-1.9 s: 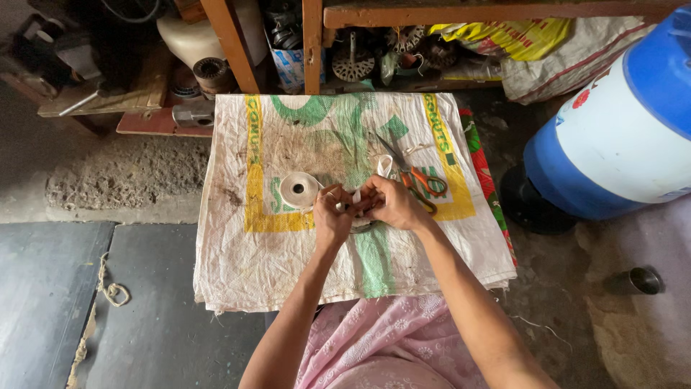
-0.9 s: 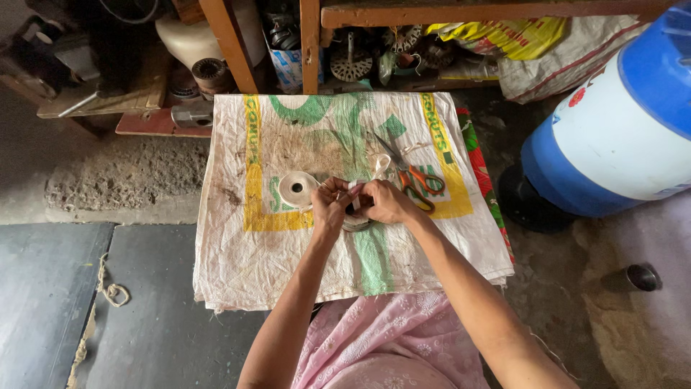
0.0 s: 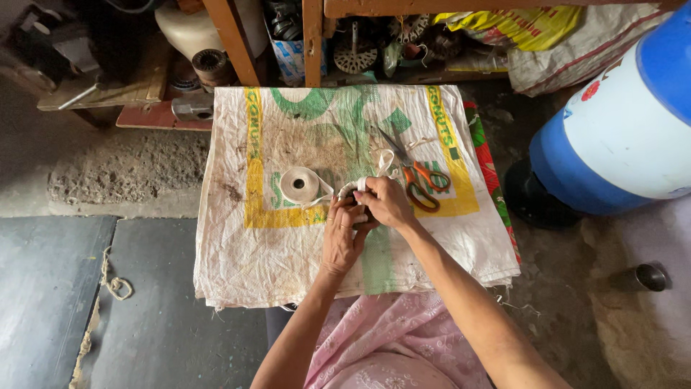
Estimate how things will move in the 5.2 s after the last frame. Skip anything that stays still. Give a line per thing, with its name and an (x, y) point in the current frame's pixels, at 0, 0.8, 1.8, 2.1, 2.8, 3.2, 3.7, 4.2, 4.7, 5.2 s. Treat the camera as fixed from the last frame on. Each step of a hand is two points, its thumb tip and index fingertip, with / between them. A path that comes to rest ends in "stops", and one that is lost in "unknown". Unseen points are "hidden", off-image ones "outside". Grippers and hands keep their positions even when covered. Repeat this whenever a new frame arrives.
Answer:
white cotton tape strip: (364, 185) (371, 186) (369, 190) (366, 191) (379, 189) (406, 173) (415, 191) (410, 197) (416, 172) (429, 163)
left hand: (372, 224)/(362, 207) (379, 230)/(355, 212) (365, 222)/(360, 208) (367, 213)/(362, 203) (364, 209)/(360, 207) (359, 210)/(356, 209) (353, 213)/(354, 207) (353, 211)/(352, 206) (356, 209)/(354, 207) (358, 208)/(353, 208)
right hand: (355, 193)/(358, 191) (363, 191)/(361, 192) (363, 206)/(363, 206) (362, 210)/(359, 207) (380, 185)/(379, 187) (448, 132)/(430, 145) (411, 185)/(418, 186) (394, 212)/(393, 208) (441, 137)/(456, 143) (446, 126)/(461, 131)

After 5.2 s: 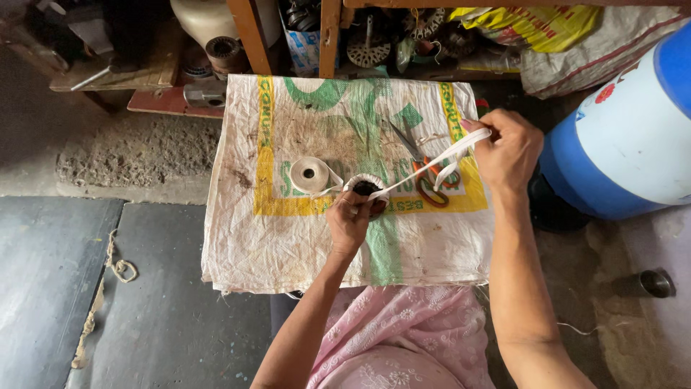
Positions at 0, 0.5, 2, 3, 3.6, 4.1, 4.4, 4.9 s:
white cotton tape strip: (443, 157) (425, 179) (412, 205) (402, 188) (410, 189) (416, 191) stops
right hand: (462, 120)/(477, 126) (443, 149)/(448, 147) (433, 220)/(432, 206) (405, 209)/(412, 193) (403, 208)/(409, 208) (393, 230)/(401, 239) (391, 225)/(399, 232) (393, 221)/(397, 233)

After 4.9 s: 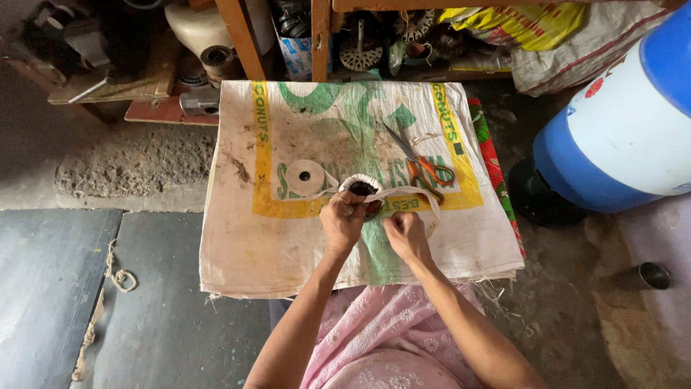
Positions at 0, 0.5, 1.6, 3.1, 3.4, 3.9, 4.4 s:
white cotton tape strip: (410, 189) (410, 191) (402, 199) hidden hidden (395, 235) (405, 199)
right hand: (388, 220)/(393, 232) (385, 216)/(390, 228) (367, 216)/(380, 211) (329, 195)/(359, 209) (328, 195)/(359, 210) (366, 211)/(375, 189) (369, 225)/(372, 221)

